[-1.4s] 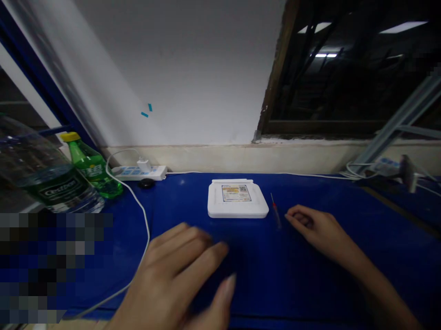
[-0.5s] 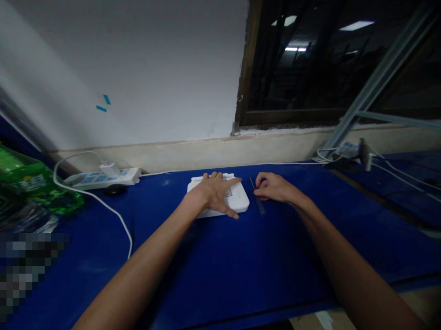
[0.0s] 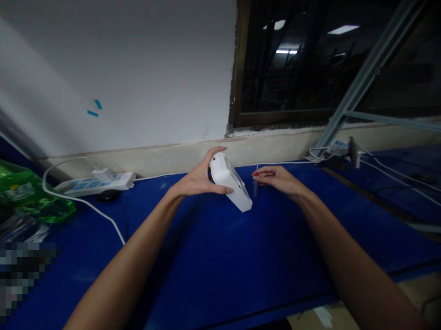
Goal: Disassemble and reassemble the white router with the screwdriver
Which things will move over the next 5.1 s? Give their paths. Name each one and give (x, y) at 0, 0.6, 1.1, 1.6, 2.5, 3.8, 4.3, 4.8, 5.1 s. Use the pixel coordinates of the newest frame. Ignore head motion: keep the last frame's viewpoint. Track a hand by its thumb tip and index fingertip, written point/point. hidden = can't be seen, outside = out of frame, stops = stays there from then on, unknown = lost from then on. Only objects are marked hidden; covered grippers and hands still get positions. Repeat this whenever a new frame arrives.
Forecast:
white router: (231, 182) (222, 201) (221, 203) (216, 205) stops
small screwdriver with clear purple handle: (256, 181) (254, 179) (252, 173) (233, 171) (233, 174) stops
left hand: (232, 191)/(226, 146) (196, 212)/(209, 181) (220, 214)/(219, 184) (208, 229)/(221, 188) stops
right hand: (253, 178)/(252, 176) (248, 177)/(247, 179) (251, 177)/(248, 180) (229, 174)/(227, 172) (226, 171)/(218, 170) (230, 174)/(220, 170) (228, 174)/(221, 169) (225, 174)/(220, 171) (230, 176)/(217, 169)

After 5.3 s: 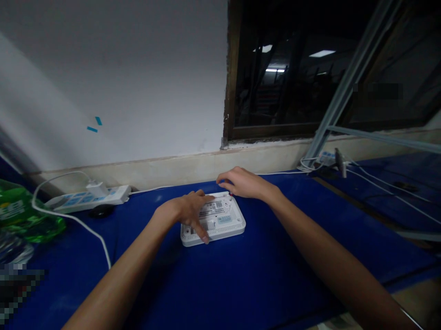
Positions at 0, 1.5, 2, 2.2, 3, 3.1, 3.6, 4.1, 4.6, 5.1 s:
small screwdriver with clear purple handle: (229, 186) (230, 186) (229, 186) (229, 187) (229, 186) (229, 186) (232, 188) (233, 186) (240, 178) (258, 174)
left hand: (205, 245)/(218, 199) (205, 244)/(217, 199) (206, 244)/(218, 199) (205, 243)/(218, 199) (206, 243)/(218, 200) (206, 243)/(217, 200) (205, 242)/(217, 200) (205, 241)/(217, 200) (225, 226)/(224, 198) (242, 203)/(246, 206)
right hand: (224, 187)/(217, 185) (222, 184)/(217, 185) (225, 187)/(216, 184) (223, 190)/(217, 186) (223, 190)/(220, 189) (226, 189)/(217, 187) (228, 192)/(217, 184) (232, 191)/(215, 179) (238, 182)/(224, 166) (255, 179)/(239, 163)

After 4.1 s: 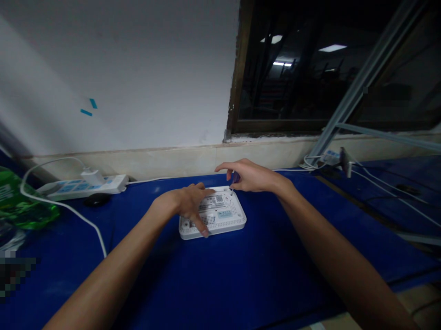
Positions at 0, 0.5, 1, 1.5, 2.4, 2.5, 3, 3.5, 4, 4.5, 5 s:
small screwdriver with clear purple handle: (234, 181) (244, 171) (263, 168) (258, 172) (256, 170) (263, 170) (284, 192) (273, 192) (242, 200) stops
left hand: (203, 235)/(217, 194) (225, 221)/(225, 192) (243, 198)/(247, 201) (221, 186)/(225, 188) (249, 197)/(245, 198) (250, 196)/(248, 199) (248, 207)/(252, 206) (242, 212)/(237, 194) (211, 235)/(210, 200) (211, 235)/(210, 200) unknown
right hand: (234, 185)/(216, 172) (241, 176)/(227, 158) (259, 174)/(242, 156) (254, 179)/(240, 162) (251, 178)/(241, 163) (258, 177)/(248, 163) (278, 195)/(270, 182) (268, 192)/(261, 179) (232, 201)/(228, 196) (233, 197)/(223, 189) (235, 199)/(226, 187)

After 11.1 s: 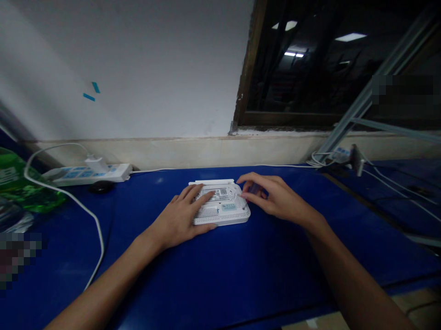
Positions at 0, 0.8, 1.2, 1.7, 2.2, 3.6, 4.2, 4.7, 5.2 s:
white router: (220, 203) (220, 202) (220, 202) (220, 202) (220, 202) (213, 202) (216, 205) (210, 207) (206, 199)
small screwdriver with clear purple handle: (250, 192) (252, 193) (247, 191) (251, 190) (255, 187) (284, 179) (279, 180) (267, 177) (254, 183)
right hand: (246, 197)/(236, 184) (247, 198)/(234, 178) (246, 199)/(235, 178) (249, 197)/(241, 177) (252, 193)/(248, 171) (277, 183)/(280, 169) (274, 184)/(277, 169) (262, 181)/(268, 163) (247, 187)/(254, 167)

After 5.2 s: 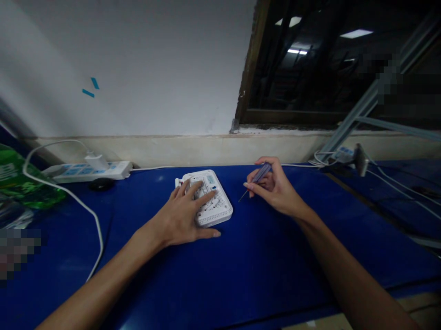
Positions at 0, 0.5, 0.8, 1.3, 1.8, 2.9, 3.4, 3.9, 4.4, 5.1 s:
white router: (206, 198) (214, 198) (217, 200) stops
small screwdriver with clear purple handle: (255, 182) (245, 190) (240, 198) (240, 200) (241, 198) stops
left hand: (218, 230)/(216, 189) (223, 230)/(224, 193) (228, 234)/(225, 194) (221, 240)/(223, 190) (219, 237)/(223, 191) stops
right hand: (248, 186)/(256, 166) (238, 196)/(240, 174) (231, 202)/(234, 193) (237, 201)/(218, 183) (238, 202)/(223, 180) (235, 199)/(224, 180) (238, 202)/(225, 183) (237, 202)/(227, 183) (238, 203)/(227, 184) (237, 202)/(227, 187)

